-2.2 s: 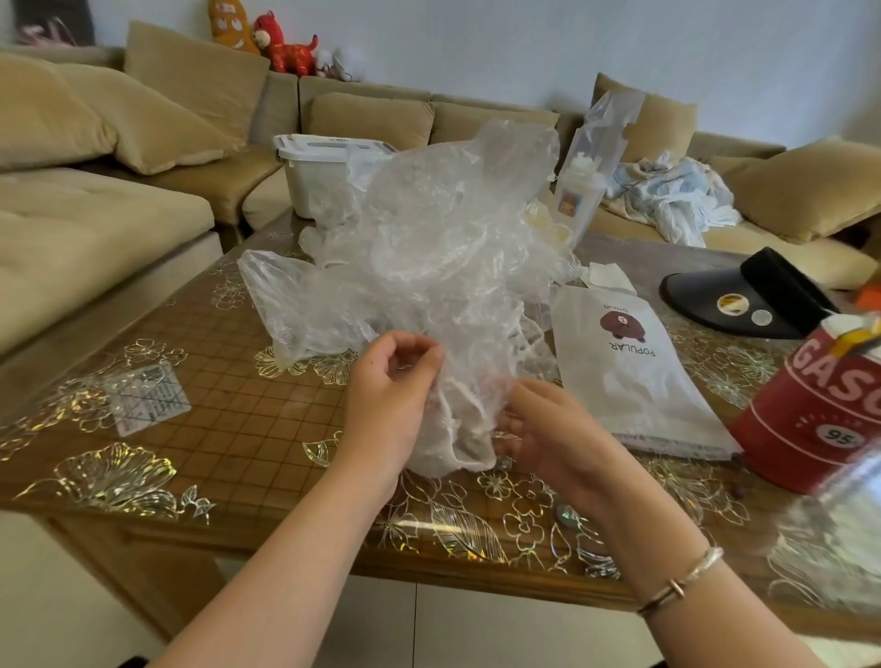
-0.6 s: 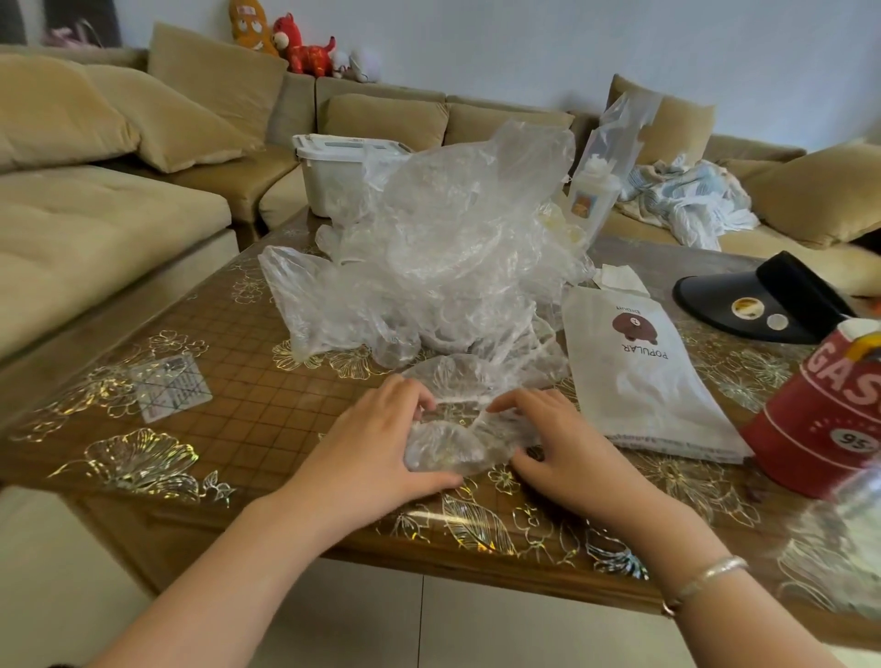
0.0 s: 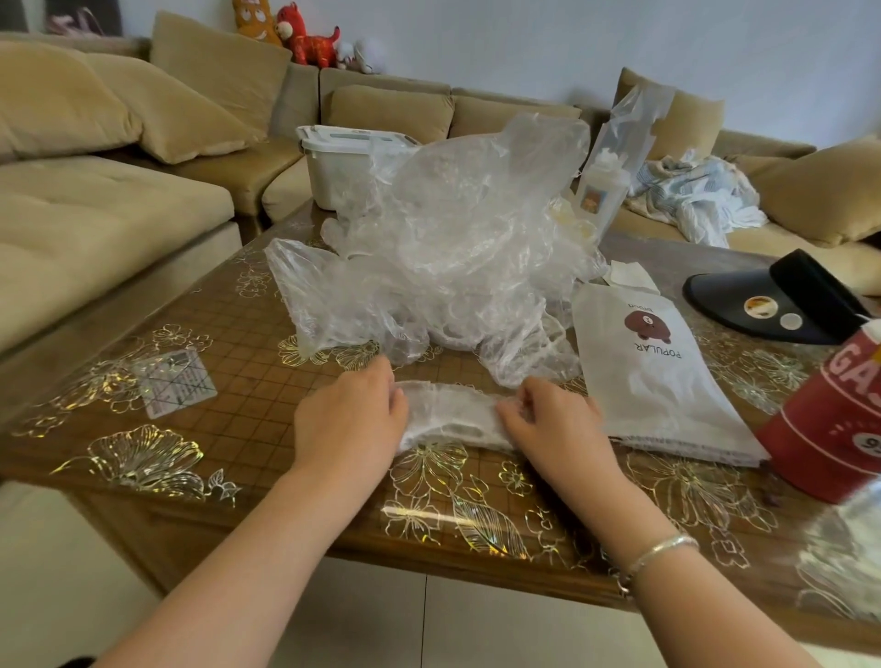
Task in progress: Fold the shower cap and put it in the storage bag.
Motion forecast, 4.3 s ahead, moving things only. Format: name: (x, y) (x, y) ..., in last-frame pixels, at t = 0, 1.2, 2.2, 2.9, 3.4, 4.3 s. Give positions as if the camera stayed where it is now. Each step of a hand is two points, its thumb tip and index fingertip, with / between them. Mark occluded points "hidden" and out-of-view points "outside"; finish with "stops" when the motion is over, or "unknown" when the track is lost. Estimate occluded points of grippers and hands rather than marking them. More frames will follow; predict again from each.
clear plastic shower cap: (452, 415) (469, 398) (474, 398) (465, 428) (450, 424) hidden
left hand: (400, 372)/(391, 384) (441, 423)/(419, 392) (459, 407)/(450, 381) (446, 365)/(438, 417) (440, 418)/(419, 399) (647, 437)/(647, 414)
right hand: (501, 393)/(519, 415) (478, 447)/(464, 431) (478, 405)/(485, 399) (478, 432)/(478, 408) (452, 418)/(467, 396) (741, 442)/(737, 447)

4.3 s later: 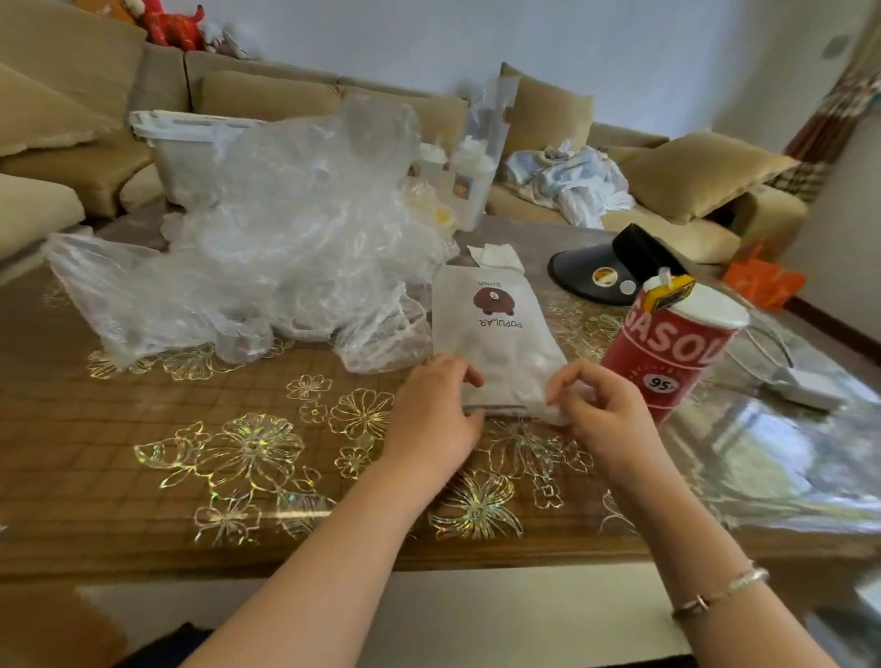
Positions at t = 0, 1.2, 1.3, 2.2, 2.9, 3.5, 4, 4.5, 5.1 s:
clear plastic shower cap: (384, 337) (384, 337) (384, 337) (341, 350) (319, 388) (312, 400) (293, 410) (322, 409) (342, 403)
left hand: (485, 403)/(483, 382) (470, 380)/(481, 379) (458, 383)/(480, 380) (300, 340)/(292, 307) (241, 302)/(305, 346) (266, 369)/(281, 317) (260, 347)/(240, 333) (290, 340)/(305, 363) (313, 363)/(320, 362)
right hand: (557, 396)/(544, 401) (540, 380)/(505, 377) (538, 369)/(509, 378) (334, 342)/(326, 331) (313, 366)/(290, 347) (361, 342)/(326, 358) (313, 385)/(282, 383) (307, 373)/(294, 382) (336, 373)/(321, 378)

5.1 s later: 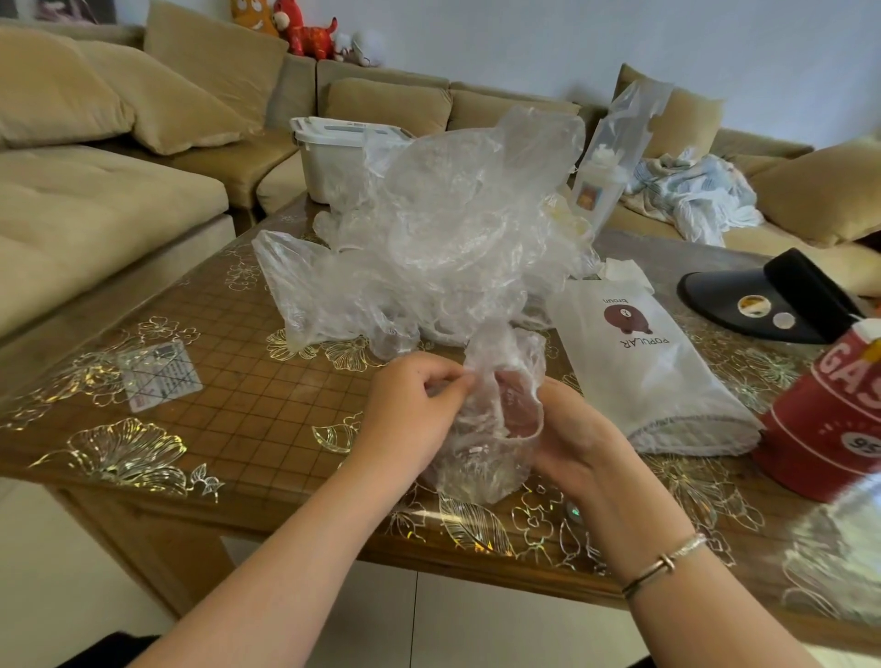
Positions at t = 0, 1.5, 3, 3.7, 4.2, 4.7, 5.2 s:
clear plastic shower cap: (489, 413) (468, 418) (467, 408) (464, 411) (461, 411) (456, 468) (443, 407)
left hand: (474, 372)/(480, 371) (407, 341)/(397, 348) (460, 473)/(453, 422) (420, 372)/(408, 388) (414, 373)/(396, 363) (483, 384)/(475, 379) (431, 378)/(408, 345)
right hand: (491, 383)/(469, 385) (516, 378)/(530, 358) (526, 420)/(515, 432) (511, 387)/(529, 416) (506, 387)/(526, 397) (506, 380)/(513, 391) (457, 446)/(466, 352)

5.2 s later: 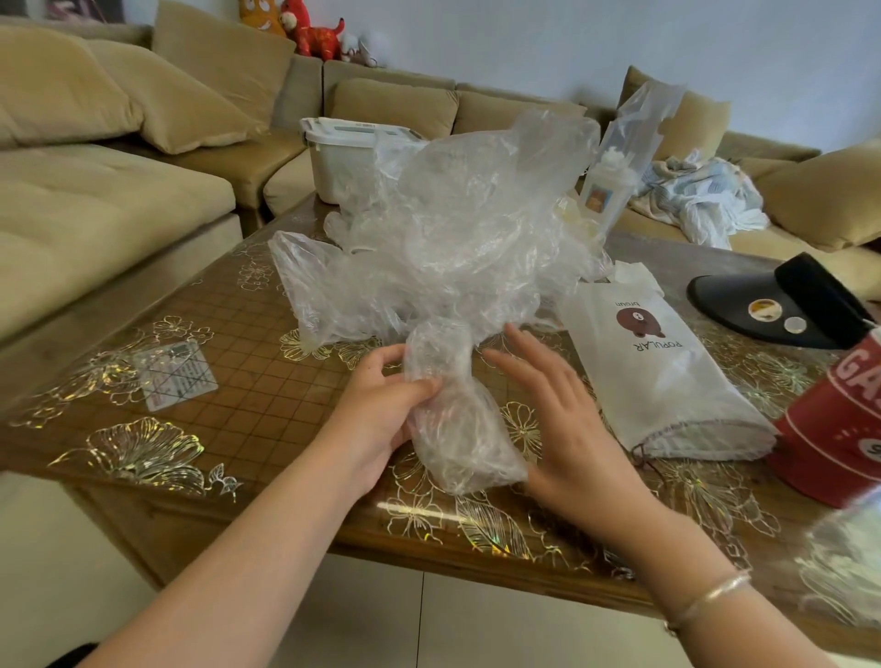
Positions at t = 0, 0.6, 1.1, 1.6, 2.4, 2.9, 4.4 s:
clear plastic shower cap: (457, 409) (456, 411) (453, 395) (450, 395) (453, 389) (450, 410) (588, 396)
left hand: (446, 380)/(422, 346) (456, 422)/(463, 407) (449, 398)/(437, 375) (439, 391)/(429, 368) (440, 401)/(450, 395) (432, 390)/(430, 382) (553, 357)/(560, 359)
right hand: (474, 448)/(483, 355) (467, 469)/(465, 455) (453, 395)/(483, 396) (467, 424)/(454, 402) (463, 429)/(458, 394) (473, 398)/(471, 390) (612, 388)/(610, 364)

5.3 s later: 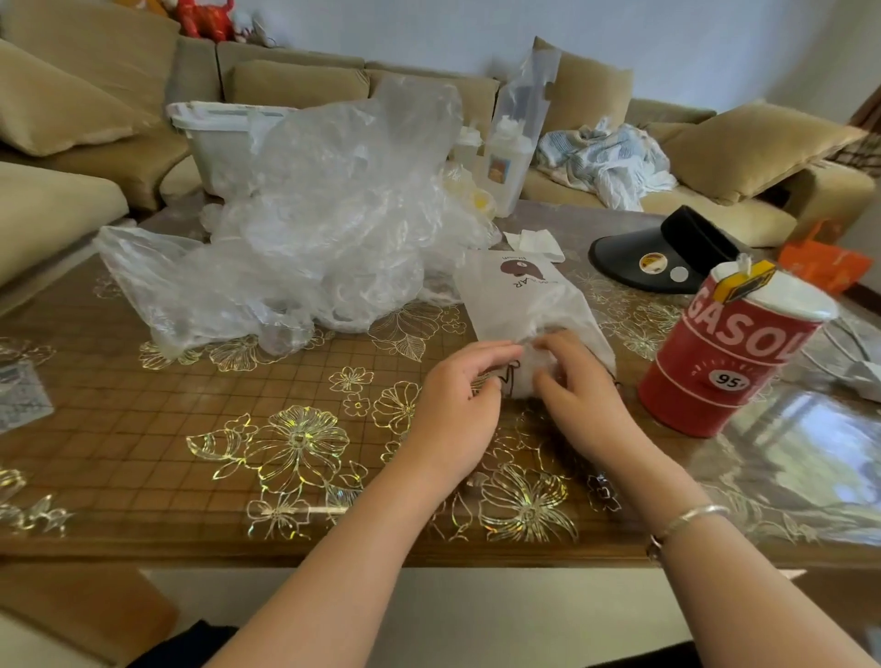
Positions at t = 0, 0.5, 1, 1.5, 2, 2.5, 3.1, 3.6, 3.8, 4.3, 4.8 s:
clear plastic shower cap: hidden hidden hidden (256, 320) (293, 307) (370, 350) (408, 415) (358, 394) (354, 390) (408, 414) (394, 374)
left hand: (492, 377)/(529, 345) (467, 396)/(498, 350) (455, 397)/(502, 371) (208, 354)/(237, 331) (244, 300)/(277, 288) (319, 345)/(305, 332) (378, 382)/(409, 399) (347, 356)/(351, 376) (320, 350)/(321, 382) (348, 330)/(361, 347) (290, 343)/(304, 344)
right hand: (536, 368)/(518, 348) (519, 376)/(516, 370) (537, 349)/(509, 355) (297, 324)/(267, 295) (316, 335)/(309, 303) (404, 368)/(387, 347) (418, 353)/(408, 360) (381, 332)/(352, 352) (382, 363)/(366, 376) (454, 338)/(430, 353) (465, 328)/(463, 336)

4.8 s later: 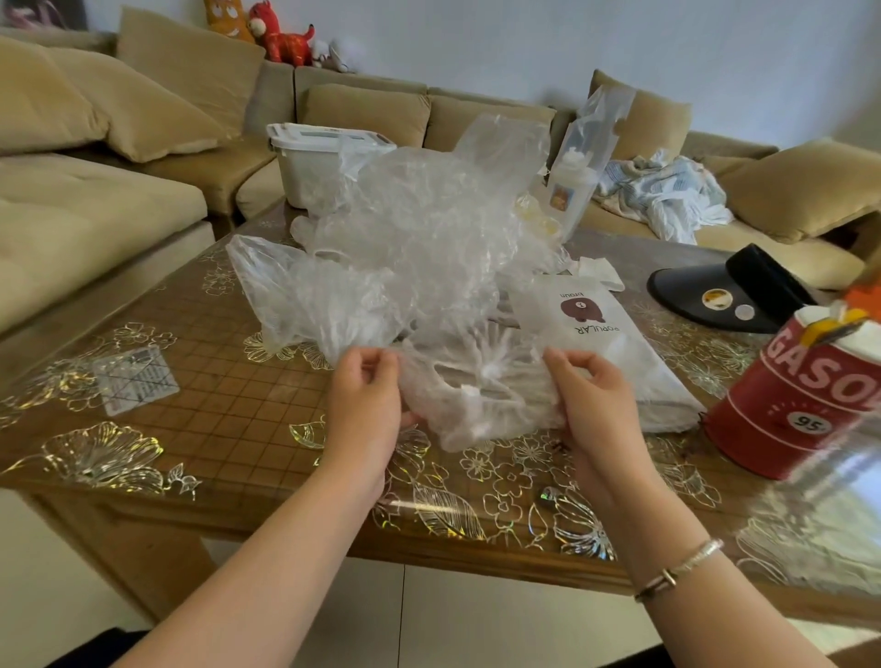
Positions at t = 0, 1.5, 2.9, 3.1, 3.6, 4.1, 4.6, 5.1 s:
clear plastic shower cap: (478, 386) (458, 409) (434, 404) (449, 398) (433, 419) (428, 422) (445, 469) (451, 386)
left hand: (387, 349)/(398, 351) (401, 373)/(387, 350) (458, 475)/(443, 398) (407, 403)/(415, 405) (380, 374)/(372, 405) (384, 385)/(355, 367) (471, 411)/(462, 369) (424, 367)/(409, 325)
right hand: (547, 349)/(541, 356) (518, 387)/(538, 413) (494, 416)/(485, 425) (500, 399)/(499, 428) (483, 387)/(492, 403) (476, 395)/(488, 402) (491, 375)/(482, 389) (443, 435)/(459, 354)

